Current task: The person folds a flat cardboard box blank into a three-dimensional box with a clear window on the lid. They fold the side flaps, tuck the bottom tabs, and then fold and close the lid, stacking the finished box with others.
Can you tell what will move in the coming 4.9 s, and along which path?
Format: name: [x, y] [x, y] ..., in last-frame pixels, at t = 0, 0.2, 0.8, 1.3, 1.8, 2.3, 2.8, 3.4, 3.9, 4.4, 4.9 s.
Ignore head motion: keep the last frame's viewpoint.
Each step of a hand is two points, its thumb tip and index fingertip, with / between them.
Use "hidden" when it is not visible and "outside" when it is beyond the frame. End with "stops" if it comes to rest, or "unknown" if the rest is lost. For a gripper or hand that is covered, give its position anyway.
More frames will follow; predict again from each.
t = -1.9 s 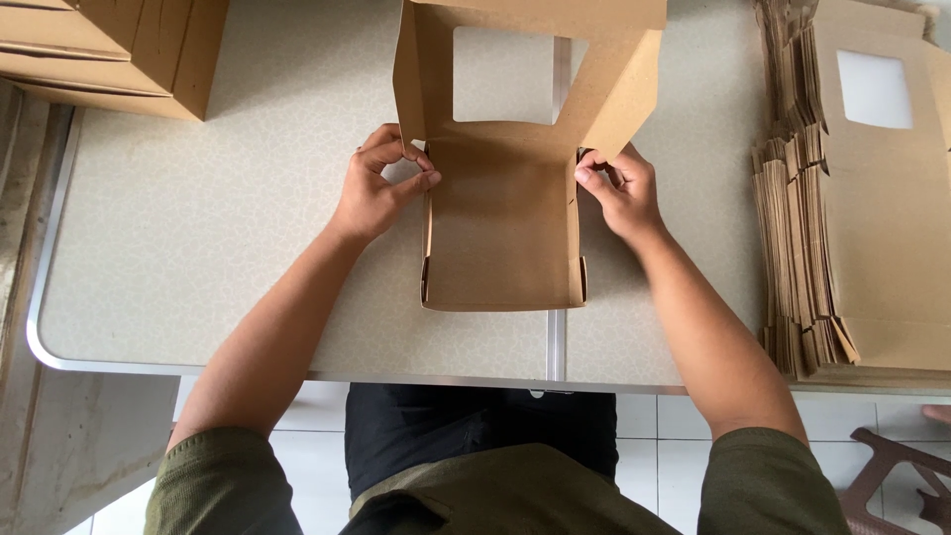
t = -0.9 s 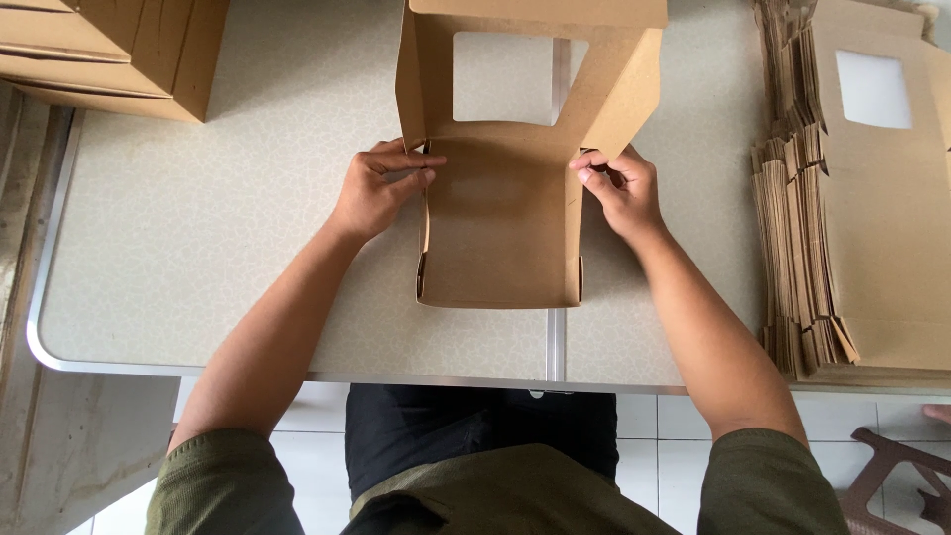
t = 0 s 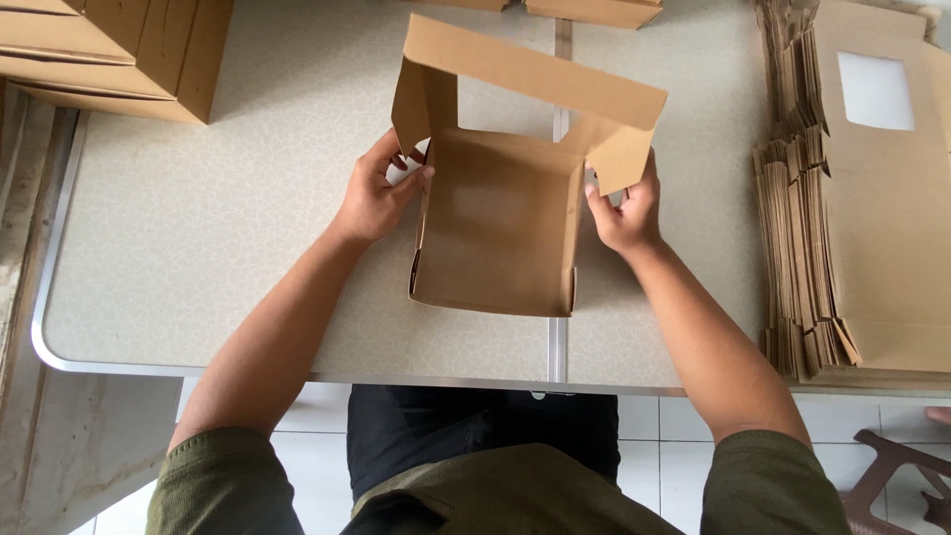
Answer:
brown cardboard box with window lid: [510, 166] [510, 178] [507, 214] [519, 190] [520, 191] [519, 194] [551, 191] [546, 187] [543, 186] stops
left hand: [433, 168]/[429, 137] [428, 173]/[421, 158] [426, 197]/[426, 135] [429, 185]/[429, 122] [429, 179]/[434, 123] [430, 178]/[436, 134] [445, 214]/[457, 148] [459, 212]/[475, 161] [450, 208]/[474, 159] [447, 207]/[472, 167] [477, 286]/[488, 183]
right hand: [591, 180]/[613, 148] [592, 205]/[618, 140] [576, 197]/[593, 148] [584, 163]/[610, 127] [589, 164]/[608, 130] [570, 181]/[591, 144] [581, 164]/[613, 127] [578, 167]/[612, 129] stops

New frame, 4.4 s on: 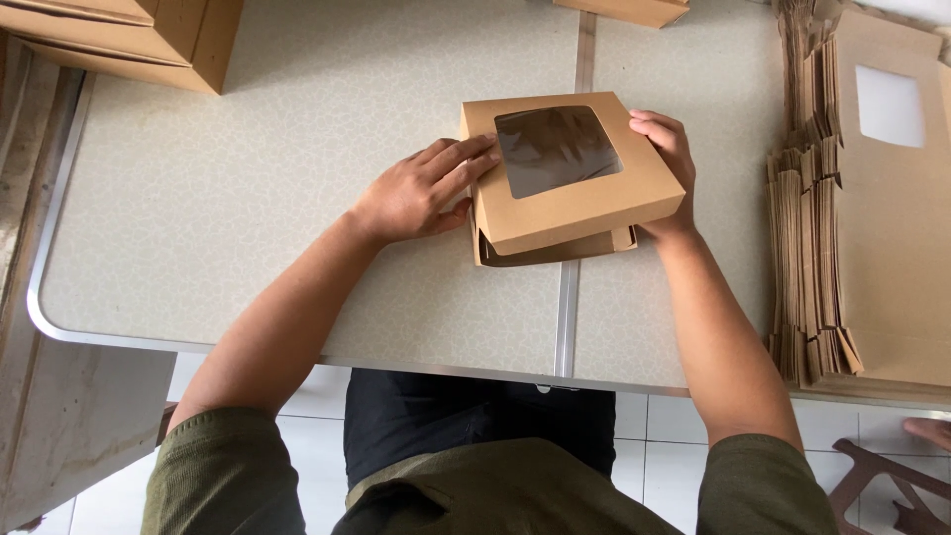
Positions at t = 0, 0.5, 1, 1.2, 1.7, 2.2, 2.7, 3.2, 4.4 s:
brown cardboard box with window lid: [563, 175] [559, 174] [514, 143] [505, 133] [501, 124] [489, 125] [499, 130] stops
left hand: [465, 195]/[496, 156] [492, 277]/[511, 173] [441, 214]/[433, 87] [429, 197]/[437, 85] [435, 181]/[434, 80] [422, 152]/[423, 73] [432, 167]/[433, 80] [440, 197]/[440, 84] [441, 193]/[444, 94]
right hand: [607, 158]/[635, 129] [602, 163]/[631, 129] [591, 172]/[611, 136] [588, 177]/[606, 141] [571, 191]/[588, 152] [553, 203]/[569, 176] [565, 203]/[587, 147] [568, 207]/[582, 147] [549, 223]/[554, 165]

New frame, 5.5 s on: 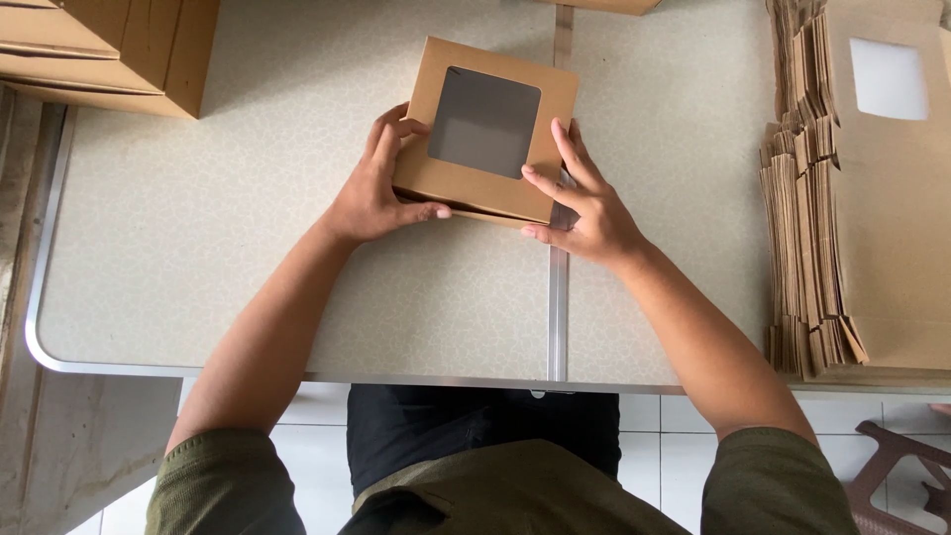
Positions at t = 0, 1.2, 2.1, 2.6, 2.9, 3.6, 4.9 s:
brown cardboard box with window lid: [484, 131] [501, 128] [503, 125] [509, 126] [499, 124] [512, 157] [505, 192]
left hand: [459, 215]/[430, 130] [464, 211]/[475, 164] [463, 204]/[474, 165] [460, 194]/[472, 175] [452, 183]/[464, 142] [443, 200]/[411, 99] [402, 238]/[410, 172]
right hand: [524, 228]/[523, 173] [514, 205]/[511, 196] [525, 203]/[517, 191] [524, 205]/[516, 192] [548, 179]/[585, 106] [545, 205]/[608, 136] [573, 230]/[654, 180]

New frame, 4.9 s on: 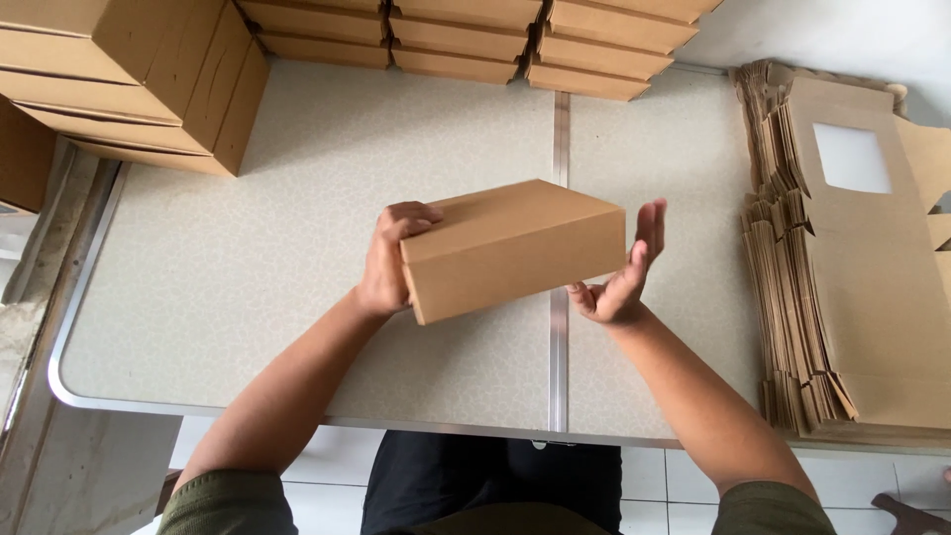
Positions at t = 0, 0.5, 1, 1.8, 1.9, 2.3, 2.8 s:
brown cardboard box with window lid: [511, 248] [477, 220] [477, 224] outside outside outside outside
left hand: [417, 286]/[427, 228] [395, 217]/[431, 258] [402, 188]/[420, 169] [408, 176]/[415, 196] [411, 180]/[408, 207] [420, 197]/[407, 218] [419, 200]/[412, 209]
right hand: [572, 284]/[643, 242] [548, 311]/[576, 264] [524, 302]/[559, 261] [297, 41]/[336, 52] outside/[260, 3] outside [34, 10]/outside

